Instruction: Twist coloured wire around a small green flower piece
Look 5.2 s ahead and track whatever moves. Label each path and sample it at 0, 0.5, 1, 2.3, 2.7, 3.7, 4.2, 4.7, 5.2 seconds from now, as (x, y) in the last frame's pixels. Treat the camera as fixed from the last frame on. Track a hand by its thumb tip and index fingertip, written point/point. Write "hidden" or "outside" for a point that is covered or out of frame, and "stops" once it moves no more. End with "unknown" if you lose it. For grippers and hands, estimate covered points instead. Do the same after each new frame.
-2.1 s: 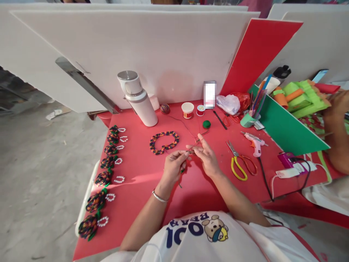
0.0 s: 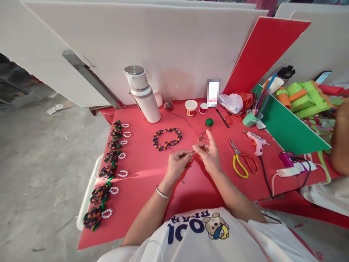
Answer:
left hand: (195, 152)/(193, 154) (193, 152)/(192, 155) (193, 151)/(191, 153) (194, 154)/(193, 157) (193, 154)/(192, 157) (193, 156)/(192, 160) (194, 158)/(192, 160) (194, 159)/(192, 162) (197, 160)/(194, 164)
right hand: (194, 146)/(207, 129) (194, 146)/(206, 129) (195, 146)/(203, 131) (192, 149)/(194, 136) (192, 150)/(199, 133) (191, 152)/(195, 136) (192, 154)/(192, 151) (190, 153)/(196, 157) (193, 147)/(193, 157)

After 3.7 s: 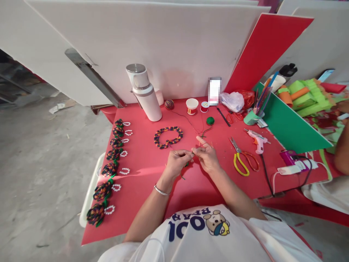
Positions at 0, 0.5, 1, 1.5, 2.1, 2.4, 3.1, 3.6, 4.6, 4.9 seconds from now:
right hand: (193, 149)/(196, 134) (193, 151)/(193, 149) (192, 151)/(197, 155) (194, 144)/(194, 155) (194, 151)/(197, 147) (192, 152)/(199, 146) (192, 149)/(195, 152) (193, 147)/(198, 152) (197, 146)/(197, 142) (196, 147)/(199, 143)

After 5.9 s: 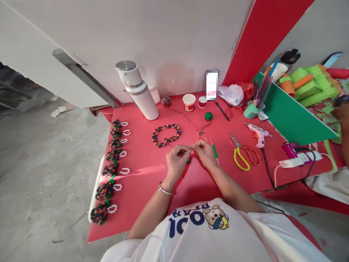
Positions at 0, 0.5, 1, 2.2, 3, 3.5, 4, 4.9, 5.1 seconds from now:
small green yarn flower piece with coloured wire: (189, 160) (189, 159) (186, 160) (182, 166) (184, 160) stops
left hand: (190, 149)/(189, 151) (190, 149)/(192, 151) (177, 149)/(176, 153) (187, 157)/(185, 159) (186, 153)/(184, 156) (185, 154)/(184, 157) (180, 154)/(182, 156) (178, 145)/(182, 154) (177, 145)/(181, 155)
right hand: (191, 144)/(195, 149) (190, 143)/(199, 151) (209, 143)/(207, 141) (195, 151)/(196, 155) (189, 155)/(184, 147) (188, 150)/(192, 152) (190, 149)/(189, 150) (186, 151)/(183, 152) (186, 151)/(185, 153)

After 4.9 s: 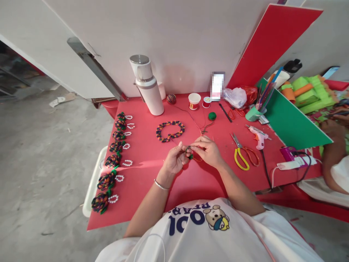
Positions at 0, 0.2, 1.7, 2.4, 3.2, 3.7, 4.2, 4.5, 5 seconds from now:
left hand: (183, 141)/(186, 150) (182, 140)/(186, 150) (194, 149)/(189, 148) stops
right hand: (191, 146)/(187, 147) (191, 146)/(190, 149) (193, 145)/(191, 149) (194, 148)/(192, 150) (195, 149)/(193, 152) (195, 148)/(197, 151) (195, 152)/(194, 154) (210, 141)/(208, 138) (191, 145)/(189, 147)

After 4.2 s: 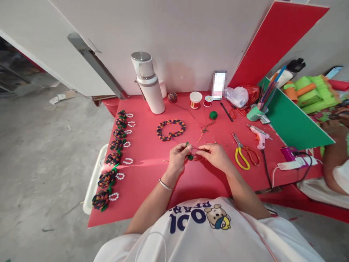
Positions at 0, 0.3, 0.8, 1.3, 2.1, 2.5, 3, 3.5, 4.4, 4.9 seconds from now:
right hand: (196, 151)/(195, 153) (212, 140)/(209, 137) (193, 144)/(190, 146) (194, 144)/(191, 145) (195, 145)/(192, 148) (196, 145)/(194, 146) (195, 144)/(194, 146) (191, 147)/(192, 144) (194, 145)/(193, 149) (195, 145)/(193, 149)

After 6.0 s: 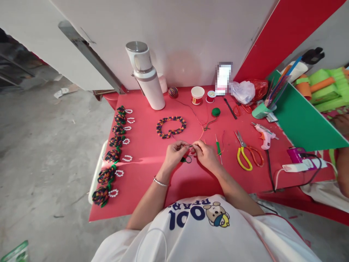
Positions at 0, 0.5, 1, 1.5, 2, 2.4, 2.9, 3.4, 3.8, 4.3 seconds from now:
small green yarn flower piece with coloured wire: (184, 159) (187, 155) (189, 152) (189, 152) (190, 151) stops

